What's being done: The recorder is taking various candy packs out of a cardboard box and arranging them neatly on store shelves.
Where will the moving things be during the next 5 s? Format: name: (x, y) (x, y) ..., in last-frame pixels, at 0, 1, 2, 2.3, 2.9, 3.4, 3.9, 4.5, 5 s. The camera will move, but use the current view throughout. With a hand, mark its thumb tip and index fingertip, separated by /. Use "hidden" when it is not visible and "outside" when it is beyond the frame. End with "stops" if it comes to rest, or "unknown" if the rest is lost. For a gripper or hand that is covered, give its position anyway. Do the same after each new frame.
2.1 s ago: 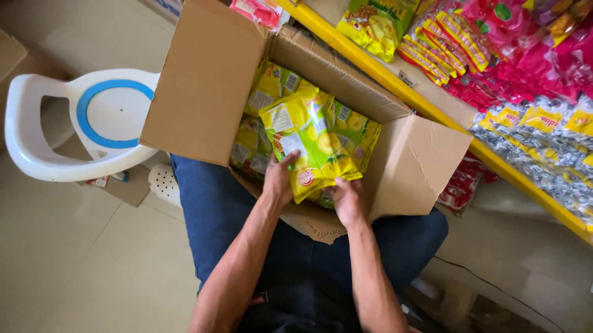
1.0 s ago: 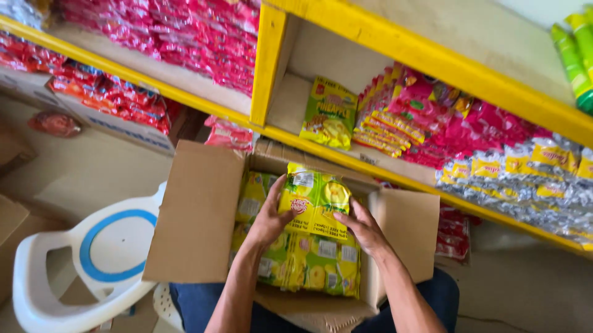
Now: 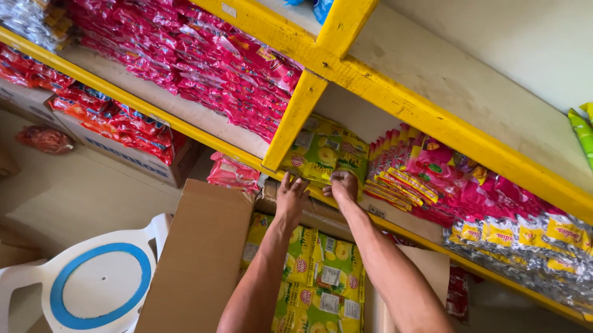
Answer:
yellow-green pineapple candy pack: (313, 155) (332, 155) stops
yellow-green pineapple candy pack: (329, 313) (329, 313) (329, 313) (323, 303) (323, 289) (327, 287) (343, 272) (354, 174) (346, 160)
left hand: (298, 182)/(290, 172) (308, 254)/(309, 249) (288, 261)/(288, 260) (281, 257)/(283, 261) (300, 272)/(301, 273) (315, 304)/(309, 291) (322, 301)/(315, 266) (336, 196)/(326, 167) (325, 183)/(329, 188)
right hand: (334, 179)/(334, 175) (345, 239)/(344, 229) (339, 290)/(348, 273) (339, 297)/(342, 282) (350, 285)/(335, 284) (343, 322)/(341, 305) (358, 308)/(359, 279) (364, 206)/(375, 191) (353, 198)/(354, 195)

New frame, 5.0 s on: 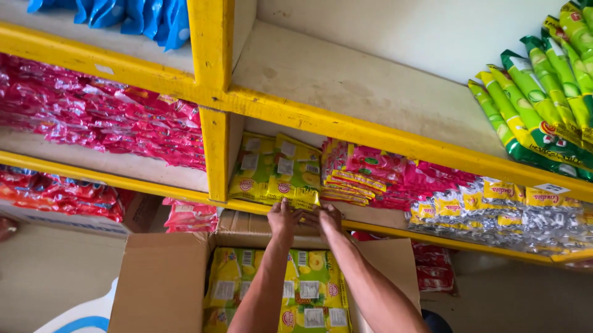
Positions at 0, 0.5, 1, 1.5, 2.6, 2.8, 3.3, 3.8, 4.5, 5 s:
yellow-green pineapple candy pack: (313, 276) (313, 276) (313, 276) (313, 276) (289, 282) (287, 288) (294, 306) (284, 282) (249, 168) (252, 165)
left hand: (284, 199)/(289, 203) (287, 199)/(293, 201) (293, 238)/(296, 237) (275, 301)/(277, 303) (285, 299)/(289, 300) (278, 307)/(284, 305) (279, 325)/(277, 305) (272, 309)/(266, 275) (236, 198)/(235, 192) (246, 197)/(250, 194)
right hand: (314, 206)/(315, 204) (314, 207)/(310, 210) (320, 224)/(317, 221) (318, 299)/(322, 280) outside (317, 303)/(315, 298) (313, 321)/(315, 305) (310, 307)/(307, 284) (269, 190)/(270, 182) (272, 180)/(274, 171)

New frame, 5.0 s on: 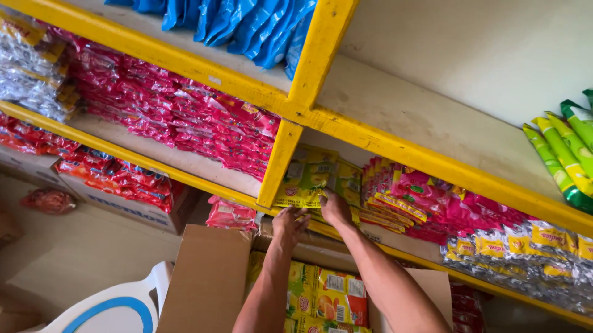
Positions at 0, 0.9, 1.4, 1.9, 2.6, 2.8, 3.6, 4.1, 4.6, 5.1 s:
yellow-green pineapple candy pack: (292, 285) (292, 285) (292, 285) (292, 285) (292, 286) (339, 309) (342, 319) (362, 310) (366, 248) (345, 193)
left hand: (290, 208)/(294, 206) (305, 298)/(310, 292) (296, 327)/(298, 327) (291, 309)/(288, 304) (289, 296)/(288, 298) (302, 300)/(310, 294) outside/(314, 327) outside/(319, 298) (331, 265)/(318, 228) (318, 216)/(318, 212)
right hand: (320, 196)/(321, 187) (337, 259)/(338, 244) (348, 308)/(345, 300) outside/(329, 329) outside/(336, 328) (363, 325)/(347, 324) outside/(341, 325) outside/(358, 315) (359, 269)/(359, 244) (351, 217)/(349, 227)

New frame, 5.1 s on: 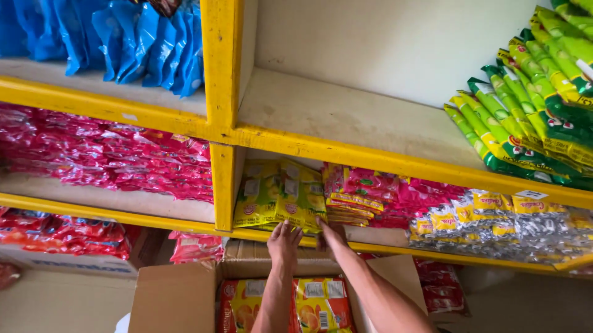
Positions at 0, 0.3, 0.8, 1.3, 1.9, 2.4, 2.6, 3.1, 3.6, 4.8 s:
yellow-green pineapple candy pack: (299, 196) (297, 197) (300, 210) stops
yellow-green pineapple candy pack: outside outside outside outside outside outside (333, 306) (317, 325) (312, 317) (250, 203)
left hand: (284, 224)/(285, 220) (279, 222)/(283, 220) (287, 244)/(293, 236) (297, 323)/(298, 319) outside outside (268, 323)/(264, 325) outside outside (237, 231)/(220, 225)
right hand: (317, 219)/(318, 228) (315, 219)/(313, 220) (324, 234)/(322, 226) (329, 298)/(326, 295) outside/(332, 313) (328, 328)/(330, 319) (352, 310)/(348, 302) outside outside (263, 215)/(268, 194)

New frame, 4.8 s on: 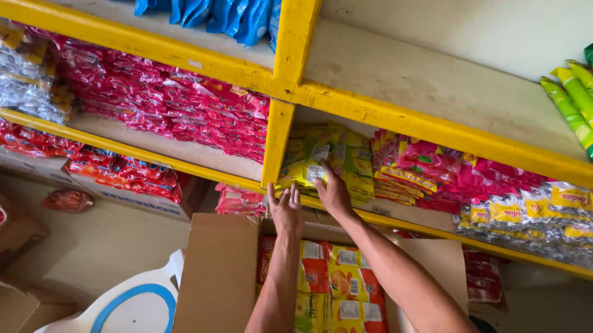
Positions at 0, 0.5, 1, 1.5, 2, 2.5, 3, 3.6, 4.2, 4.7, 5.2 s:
yellow-green pineapple candy pack: (308, 313) (308, 313) (308, 313) (308, 313) (308, 313) (308, 313) (306, 312) (314, 322) (324, 295) (314, 290) (322, 311)
red-yellow orange candy pack: hidden hidden hidden hidden hidden hidden hidden hidden (337, 300) (328, 300) (349, 286)
left hand: (287, 192)/(268, 184) (286, 199)/(279, 188) (285, 235)/(288, 223) (295, 268)/(300, 258) (283, 282)/(287, 271) (290, 275)/(291, 274) (285, 292)/(263, 283) (284, 298)/(279, 298) (317, 301)/(324, 307) (317, 319)/(304, 302) (308, 306)/(298, 297)
right hand: (314, 179)/(323, 159) (315, 172)/(314, 156) (320, 201)/(330, 174) (310, 216)/(309, 195) (286, 189)/(300, 166) (307, 251)/(304, 243) (331, 307)/(329, 289) (329, 310)/(325, 307) outside (349, 327)/(350, 317) (374, 312)/(381, 301)

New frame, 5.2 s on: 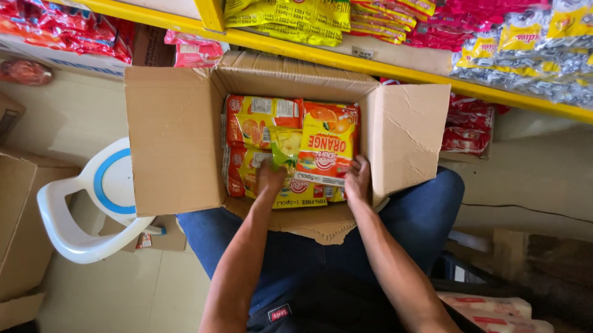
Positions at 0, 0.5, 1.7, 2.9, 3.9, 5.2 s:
yellow-green pineapple candy pack: (289, 166) (287, 170) outside outside stops
red-yellow orange candy pack: (327, 144) (331, 148) (326, 160) (326, 160) (315, 173) (283, 108)
left hand: (284, 165)/(275, 158) (279, 163)/(281, 160) (290, 45)/(296, 51) (285, 106)/(285, 96) (303, 161)/(303, 165) (268, 113)/(271, 82)
right hand: (349, 166)/(358, 156) (330, 172)/(324, 171) (329, 60)/(330, 54) (338, 104)/(340, 90) (325, 165)/(322, 164) (316, 121)/(315, 99)

